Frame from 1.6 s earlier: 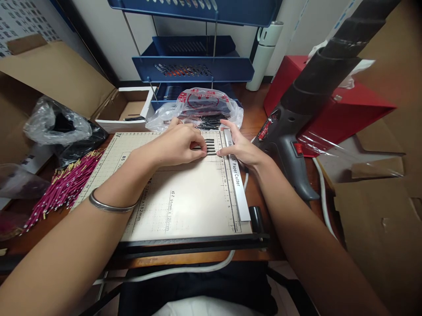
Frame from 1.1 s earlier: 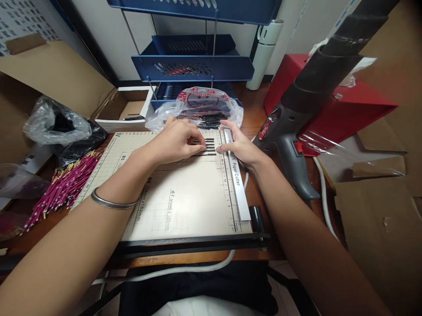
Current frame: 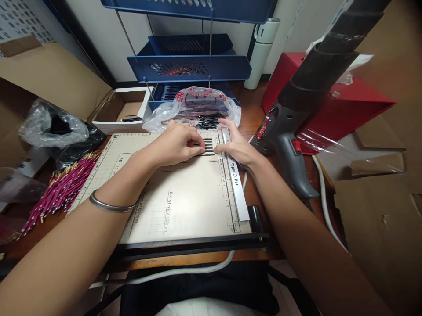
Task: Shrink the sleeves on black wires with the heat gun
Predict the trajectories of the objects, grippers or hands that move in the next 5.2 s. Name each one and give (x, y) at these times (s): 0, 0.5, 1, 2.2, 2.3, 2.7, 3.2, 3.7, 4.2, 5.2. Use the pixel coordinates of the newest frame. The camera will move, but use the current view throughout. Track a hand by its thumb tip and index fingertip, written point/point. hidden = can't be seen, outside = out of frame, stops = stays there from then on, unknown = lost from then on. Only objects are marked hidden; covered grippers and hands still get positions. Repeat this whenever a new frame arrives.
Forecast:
left hand: (202, 149)/(203, 153) (203, 148)/(201, 151) (202, 146)/(201, 149) (202, 143)/(200, 145) (202, 143)/(201, 145) (202, 144)/(201, 147) (202, 143)/(201, 146) (202, 135)/(200, 139) (202, 136)/(202, 140) (203, 139)/(202, 143)
right hand: (214, 150)/(216, 120) (215, 149)/(216, 121) (214, 148)/(217, 122) (214, 144)/(219, 123) (213, 144)/(219, 123) (213, 144)/(219, 123) (214, 142)/(219, 123) stops

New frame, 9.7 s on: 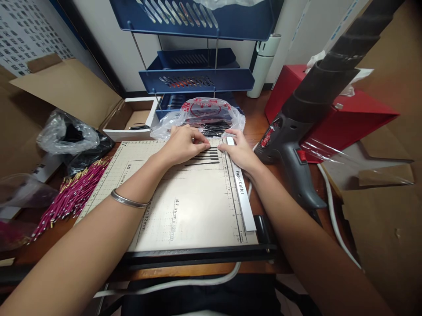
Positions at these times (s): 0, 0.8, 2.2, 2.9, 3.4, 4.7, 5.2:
dark gray heat gun: (297, 115) (295, 122) (297, 118) (296, 120) (299, 120) (346, 63) outside
left hand: (209, 145)/(208, 147) (195, 165)/(194, 165) (193, 163)/(192, 167) (192, 164)/(192, 166) (192, 165)/(192, 167) (176, 152)/(183, 156) (177, 133)/(170, 145)
right hand: (218, 146)/(224, 131) (286, 170)/(303, 149) (292, 172)/(299, 147) (290, 172)/(298, 147) (292, 154)/(295, 140) (307, 30)/(286, 67) outside

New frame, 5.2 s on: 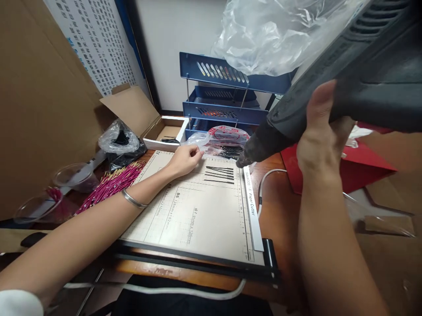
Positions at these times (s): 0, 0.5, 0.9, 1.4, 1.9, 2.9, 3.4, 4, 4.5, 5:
dark gray heat gun: (336, 79) (314, 93) (304, 102) (306, 103) (307, 103) (299, 101) (299, 99) (305, 98) stops
left hand: (203, 151)/(196, 160) (200, 157)/(187, 160) (201, 149)/(196, 163) (197, 153)/(201, 152) (202, 155)/(195, 167) (203, 160)/(194, 167) (200, 159)/(184, 163) stops
right hand: (320, 85)/(313, 82) (293, 99)/(308, 77) (297, 93)/(305, 76) unknown

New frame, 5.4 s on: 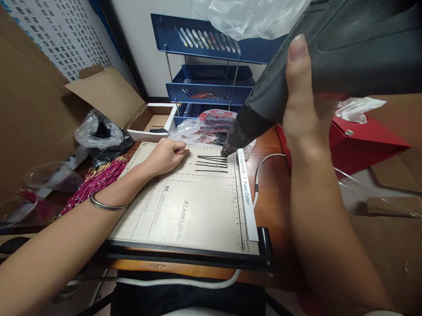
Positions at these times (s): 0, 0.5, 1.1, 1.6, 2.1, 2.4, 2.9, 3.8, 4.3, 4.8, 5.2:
dark gray heat gun: (307, 60) (309, 57) (308, 57) (300, 60) (293, 63) (297, 63) (306, 60) (316, 52) stops
left hand: (190, 151)/(172, 155) (190, 144)/(182, 149) (168, 147)/(168, 151) (168, 148)/(168, 152) (168, 150)/(171, 154) (168, 150)/(170, 153) (173, 149)/(181, 153) (224, 187)/(214, 158) (221, 184)/(213, 158) (221, 180)/(212, 155) (225, 187)/(215, 158)
right hand: (292, 50)/(304, 31) (292, 50)/(305, 27) (305, 40)/(310, 21) (282, 50)/(294, 32) (277, 56)/(280, 33) (276, 55)/(285, 33) (282, 53)/(303, 32) (294, 52)/(301, 31) (288, 62)/(289, 46) (290, 57)/(295, 41) (289, 59)/(296, 39)

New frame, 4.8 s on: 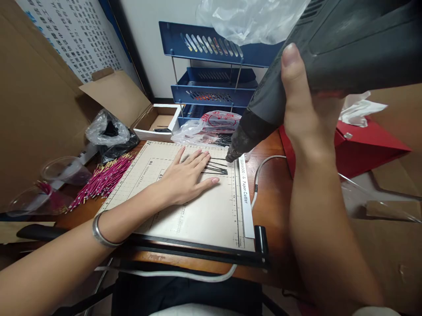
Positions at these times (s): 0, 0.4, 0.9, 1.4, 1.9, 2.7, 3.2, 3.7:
dark gray heat gun: (307, 60) (308, 60) (305, 59) (301, 61) (308, 56) (302, 64) (301, 65) (298, 60)
left hand: (221, 179)/(213, 155) (224, 186)/(215, 158) (221, 190)/(209, 163) (221, 186)/(210, 159) (221, 176)/(212, 156) (215, 203)/(208, 171) (217, 204)/(210, 171) (215, 199)/(206, 169)

